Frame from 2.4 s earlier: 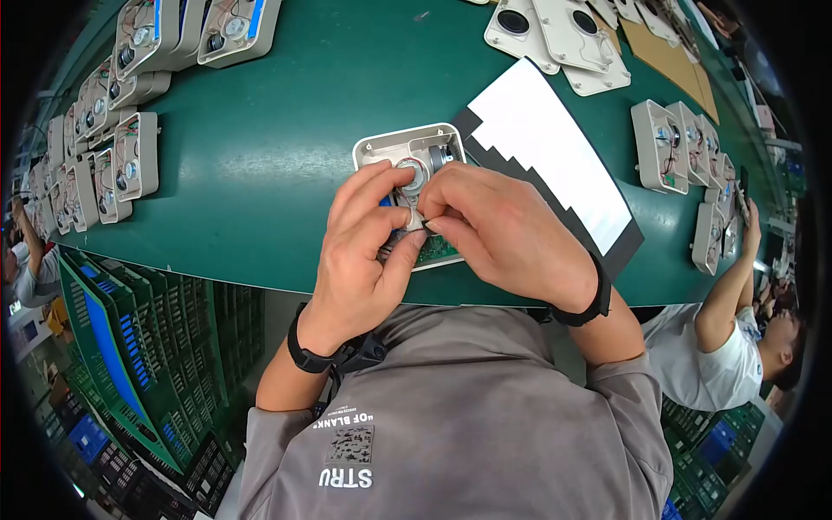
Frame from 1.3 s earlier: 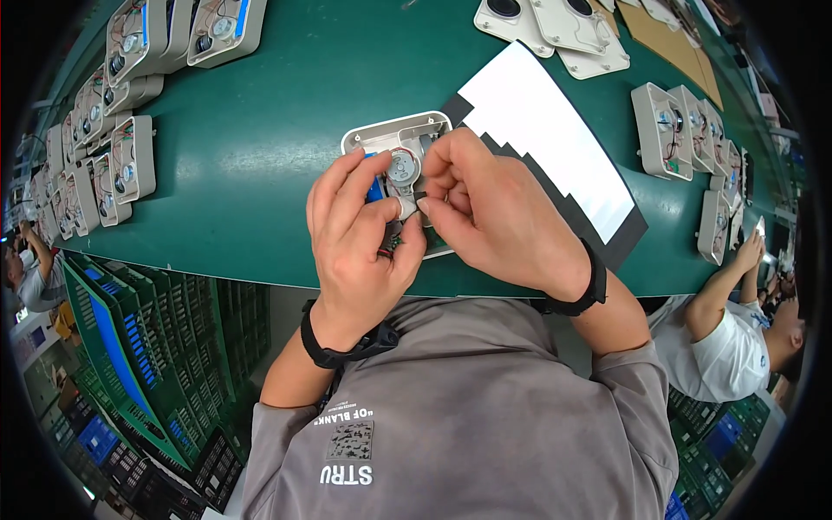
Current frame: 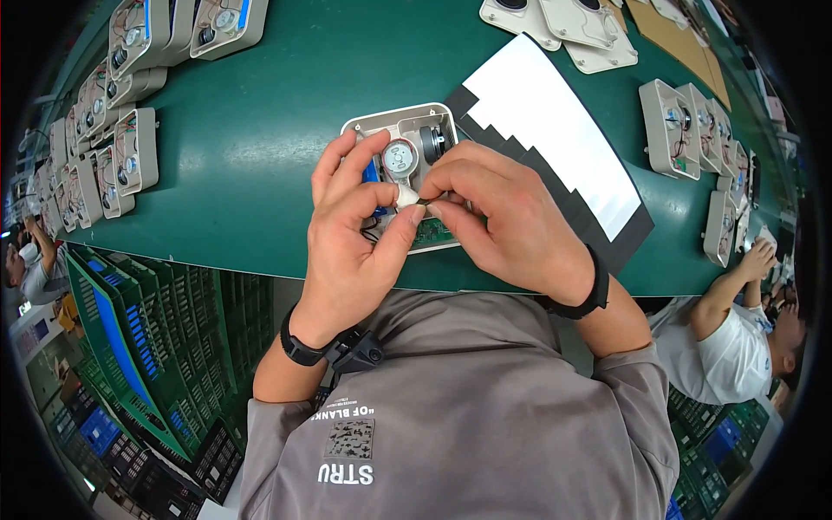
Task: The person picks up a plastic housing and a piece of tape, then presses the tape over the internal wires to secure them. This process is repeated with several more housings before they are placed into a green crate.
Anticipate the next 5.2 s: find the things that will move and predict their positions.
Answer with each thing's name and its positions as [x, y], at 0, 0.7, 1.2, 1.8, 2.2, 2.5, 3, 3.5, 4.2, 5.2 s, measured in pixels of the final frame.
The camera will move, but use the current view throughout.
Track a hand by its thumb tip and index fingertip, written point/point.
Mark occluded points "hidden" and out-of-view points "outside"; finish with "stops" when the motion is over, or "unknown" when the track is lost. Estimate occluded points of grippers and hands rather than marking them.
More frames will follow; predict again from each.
white plastic housing with electronics: [403, 179] [404, 172] [401, 172] [405, 179] [432, 170] [652, 241] [714, 210] stops
white plastic housing with electronics: [138, 32] [138, 32] [138, 32] [138, 32] [138, 32] [138, 32] [133, 31] [127, 68] [111, 137] [414, 192]
white plastic housing with electronics: [177, 29] [177, 29] [177, 29] [177, 29] [177, 29] [177, 29] [177, 29] [165, 35] [158, 82] [158, 82]
small black tape strip: [424, 203] [420, 207] [411, 202] [401, 199] hidden hidden hidden hidden hidden hidden
left hand: [410, 213]/[400, 203] [405, 206]/[399, 194] [395, 212]/[395, 198] [386, 211]/[389, 197] [399, 205]/[384, 173] [426, 176]/[406, 134] [165, 34]/[134, 47] [145, 104]/[122, 109] [134, 161]/[120, 170] [404, 237]/[377, 188]
right hand: [443, 206]/[440, 192] [439, 203]/[435, 198] [436, 201]/[429, 197] [441, 188]/[438, 175] [471, 184]/[471, 175] [668, 272]/[657, 260] [659, 212]/[662, 202] [530, 159]/[528, 151] [538, 158]/[539, 154] [566, 166]/[567, 166]

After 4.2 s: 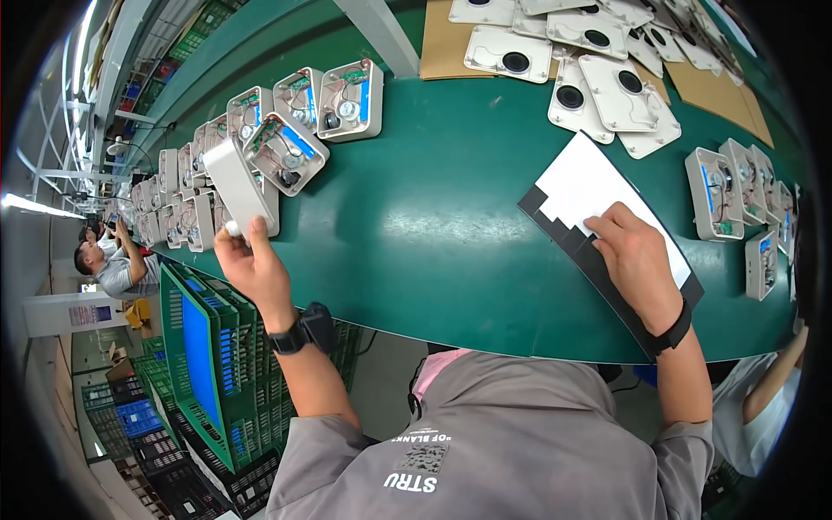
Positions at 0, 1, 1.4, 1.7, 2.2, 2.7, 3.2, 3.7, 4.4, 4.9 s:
white plastic housing with electronics: [241, 190] [495, 273] [494, 272] [495, 271] [492, 262] [487, 261] [480, 266] stops
small black tape strip: hidden hidden [610, 249] [598, 241] [551, 308] [544, 277] [494, 286] [489, 276] stops
left hand: [260, 214]/[246, 218] [486, 307]/[468, 269] [505, 313]/[486, 294] [523, 301]/[504, 286] [497, 310]/[488, 283] [497, 299]/[490, 280] [475, 284]/[474, 277] stops
right hand: [597, 240]/[598, 237] [620, 245]/[620, 245] [620, 242]/[623, 244] [607, 234]/[609, 236] [561, 308]/[559, 308] [551, 290]/[547, 288] [509, 280]/[503, 274] [495, 279]/[497, 271] [498, 276]/[502, 262] [500, 281]/[497, 272]

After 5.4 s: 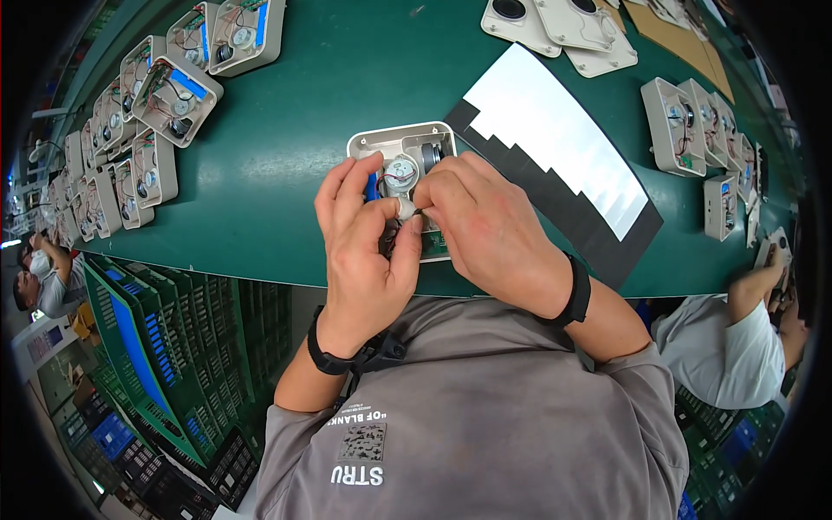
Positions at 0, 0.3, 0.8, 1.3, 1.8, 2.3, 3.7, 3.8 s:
small black tape strip: [420, 212] [419, 213] [420, 220] [413, 214] [416, 218] [421, 228] [401, 212] [401, 212]
left hand: [407, 218]/[399, 208] [408, 224]/[401, 217] [407, 231]/[397, 223] [398, 220]/[388, 211] [398, 223]/[393, 215] [401, 231]/[397, 219] [382, 218]/[377, 207] [382, 218]/[376, 206]
right hand: [433, 215]/[431, 205] [436, 211]/[433, 203] [436, 222]/[436, 213] [430, 219]/[427, 208] [436, 225]/[431, 216] [440, 230]/[435, 221] [448, 216]/[446, 191] [454, 213]/[456, 187]

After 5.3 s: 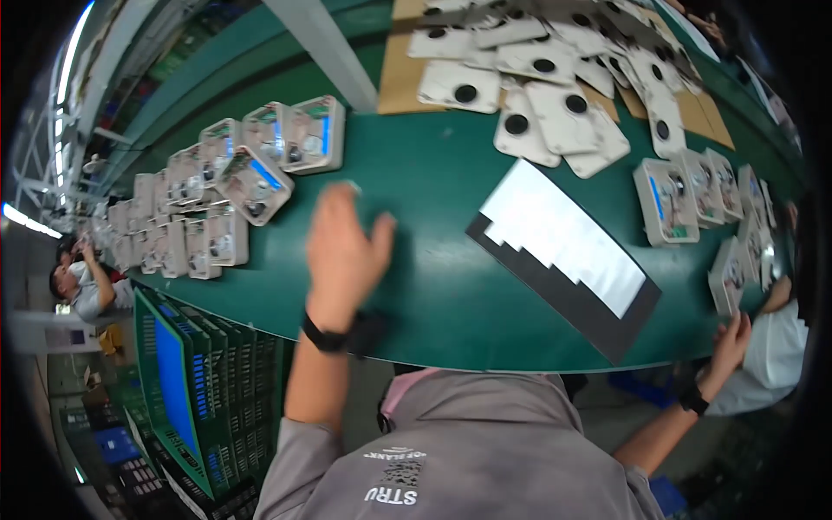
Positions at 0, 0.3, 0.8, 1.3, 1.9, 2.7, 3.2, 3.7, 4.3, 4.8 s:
white plastic housing with electronics: [313, 134] [303, 135] [375, 221] [379, 266] [379, 266] [379, 266] [379, 266] [378, 267] [399, 265] [368, 275]
small black tape strip: hidden hidden hidden hidden hidden [631, 372] hidden hidden [587, 406] [412, 268]
left hand: [381, 215]/[349, 186] [333, 151]/[311, 138] [363, 268]/[352, 255] [346, 363]/[338, 365] [448, 368]/[447, 373] [320, 338]/[312, 335] [333, 351]/[344, 341] [351, 338]/[357, 313] [351, 300]/[360, 296] [352, 284]/[341, 257]
right hand: [735, 308]/[734, 303] [569, 277]/[567, 255] [527, 259]/[526, 257] [539, 265]/[539, 260] [550, 262]/[551, 261] [636, 371]/[628, 370] [476, 413]/[474, 415] [454, 408]/[451, 411] [594, 410]/[588, 407] [424, 269]/[423, 268]

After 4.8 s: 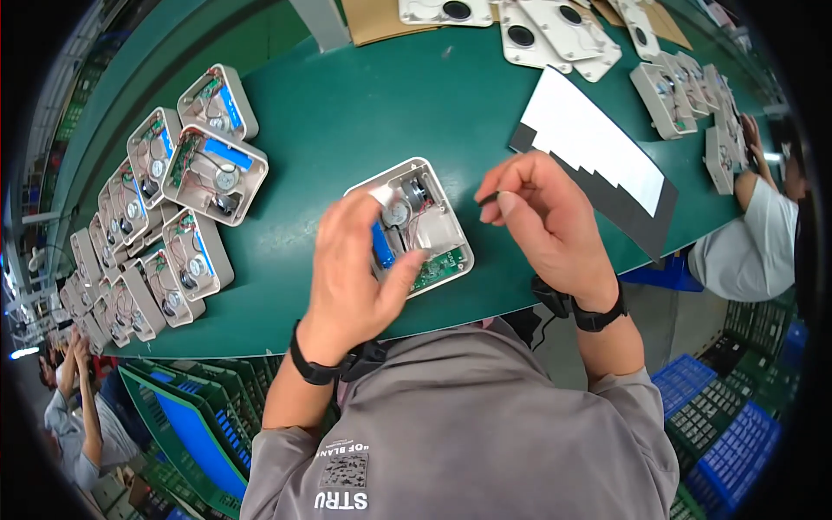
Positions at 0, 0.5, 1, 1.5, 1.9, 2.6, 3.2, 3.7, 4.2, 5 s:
small black tape strip: [487, 199] [436, 228] [440, 243] [442, 238] [434, 237] [420, 237] [422, 234] [420, 240] [422, 244] [422, 247]
left hand: [406, 244]/[386, 213] [386, 247]/[382, 217] [404, 255]/[394, 202] [431, 281]/[412, 236] [422, 257]/[411, 243] [415, 255]/[407, 243] [415, 253]/[402, 247] stops
right hand: [503, 197]/[503, 195] [455, 215]/[452, 210] [458, 234]/[457, 229] [459, 231]/[460, 227] [451, 227]/[446, 220] [434, 236]/[431, 224] [431, 238]/[435, 221] [438, 241]/[431, 232] stops

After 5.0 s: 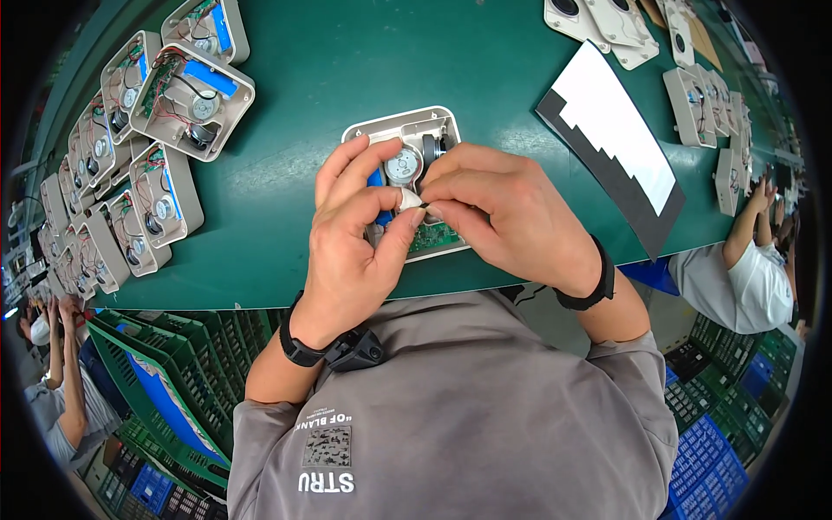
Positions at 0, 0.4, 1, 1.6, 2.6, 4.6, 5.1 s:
white plastic housing with electronics: [407, 186] [406, 186] [405, 186] [410, 190] [430, 245] [423, 248] [421, 249]
left hand: [413, 216]/[403, 206] [411, 218]/[399, 205] [407, 222]/[397, 210] [404, 219]/[402, 207] [386, 279]/[375, 244] unknown
right hand: [443, 202]/[437, 196] [442, 205]/[440, 199] [441, 208]/[440, 202] [445, 214]/[440, 207] [460, 193]/[452, 182] [434, 251]/[442, 228] [431, 250]/[441, 227]

